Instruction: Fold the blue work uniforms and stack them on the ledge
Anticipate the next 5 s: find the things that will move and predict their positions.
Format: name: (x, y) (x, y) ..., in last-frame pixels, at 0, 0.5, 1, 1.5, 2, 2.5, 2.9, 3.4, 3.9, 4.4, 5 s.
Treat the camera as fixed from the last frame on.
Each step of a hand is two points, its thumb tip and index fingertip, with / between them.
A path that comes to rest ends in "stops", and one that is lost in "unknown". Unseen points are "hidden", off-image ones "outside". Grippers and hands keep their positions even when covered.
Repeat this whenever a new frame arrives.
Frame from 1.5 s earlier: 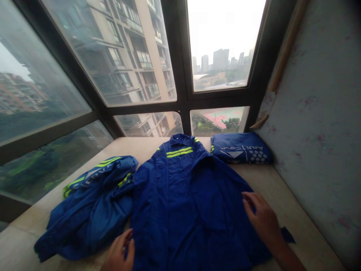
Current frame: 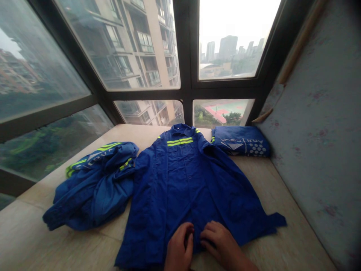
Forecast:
left hand: (191, 234)/(195, 228) (192, 236)/(197, 236) (197, 240)/(197, 238) (193, 237)/(200, 234) (193, 236)/(199, 235) (193, 235)/(201, 232) (192, 235)/(199, 232) (184, 245)/(195, 231) (192, 210)/(193, 201) (190, 205)/(196, 202) (189, 207)/(196, 203)
right hand: (206, 242)/(201, 242) (207, 246)/(197, 244) (204, 235)/(199, 238) (203, 236)/(198, 239) (203, 237)/(199, 240) (201, 232)/(198, 236) (210, 224)/(206, 223) (209, 211)/(203, 202) (200, 204)/(197, 207) (200, 206)/(195, 203) (203, 199)/(198, 197)

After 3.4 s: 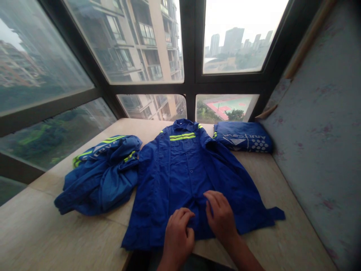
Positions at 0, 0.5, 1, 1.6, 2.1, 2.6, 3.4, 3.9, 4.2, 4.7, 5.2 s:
left hand: (185, 231)/(196, 218) (193, 200)/(194, 192) (192, 196)/(197, 193) (190, 197)/(197, 194) (183, 194)/(185, 191) (191, 176)/(193, 171) (190, 175)/(194, 175) (189, 176)/(194, 176) (183, 177)/(189, 176) (183, 169)/(189, 163) (188, 162)/(189, 159)
right hand: (210, 201)/(204, 193) (201, 195)/(198, 197) (201, 197)/(196, 194) (203, 190)/(198, 189) (215, 175)/(210, 169) (197, 174)/(193, 174) (196, 174)/(194, 175) (196, 174)/(194, 174) (202, 170)/(199, 169) (193, 161)/(190, 156) (192, 160)/(190, 160)

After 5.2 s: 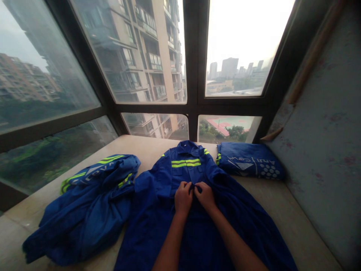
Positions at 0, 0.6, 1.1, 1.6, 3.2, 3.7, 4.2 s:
left hand: (191, 189)/(192, 184) (191, 188)/(194, 189) (184, 192)/(189, 188) (175, 193)/(180, 186) (189, 180)/(193, 178) (127, 158)/(127, 156) (160, 221)/(154, 208)
right hand: (196, 187)/(193, 186) (197, 186)/(193, 186) (201, 184)/(198, 183) (210, 182)/(207, 176) (200, 175)/(197, 174) (230, 147)/(229, 146) (210, 199)/(212, 187)

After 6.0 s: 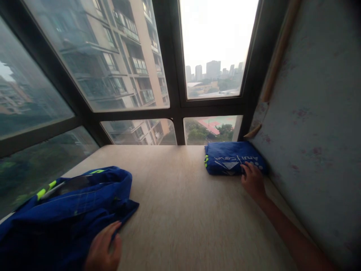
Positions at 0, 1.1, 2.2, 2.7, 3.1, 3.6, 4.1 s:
blue work jacket with grey pocket lining: (235, 157) (232, 160) (173, 231) (184, 249) (204, 232) (195, 226) (193, 199)
left hand: (125, 236)/(128, 225) (137, 214)/(141, 213) (143, 221)/(147, 213) (152, 244)/(153, 226) (165, 229)/(163, 217) (152, 217)/(153, 212) (148, 225)/(153, 218)
right hand: (244, 175)/(240, 167) (231, 139)/(231, 131) (213, 229)/(193, 215) (214, 204)/(209, 207) unknown

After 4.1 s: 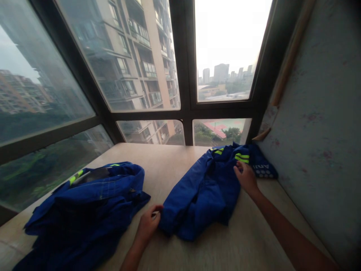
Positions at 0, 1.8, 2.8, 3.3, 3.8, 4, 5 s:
blue work jacket with grey pocket lining: (203, 192) (221, 220) (212, 216) (214, 218) (216, 218) stops
left hand: (160, 214)/(164, 209) (150, 198)/(152, 188) (178, 225)/(179, 215) (193, 252)/(200, 254) (197, 261)/(201, 265) (201, 265)/(200, 261) (205, 261)/outside

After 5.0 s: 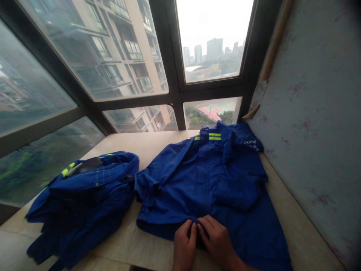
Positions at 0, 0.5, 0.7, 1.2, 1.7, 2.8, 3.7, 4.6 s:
blue work jacket with grey pocket lining: (209, 190) (208, 190) (204, 191) (204, 194) (203, 190) (203, 195) (200, 201) (196, 200)
left hand: (197, 223)/(198, 234) (193, 225)/(193, 239) (145, 226)/(144, 226) (129, 213)/(126, 210) (189, 204)/(191, 191) (199, 171)/(201, 166) (202, 185)/(202, 189) (198, 188)/(199, 190)
right hand: (201, 226)/(196, 225) (208, 212)/(206, 216) (263, 199)/(258, 197) (269, 195)/(270, 184) (206, 166)/(204, 162) (209, 170)/(207, 166) (206, 175)/(209, 183) (204, 187)/(199, 181)

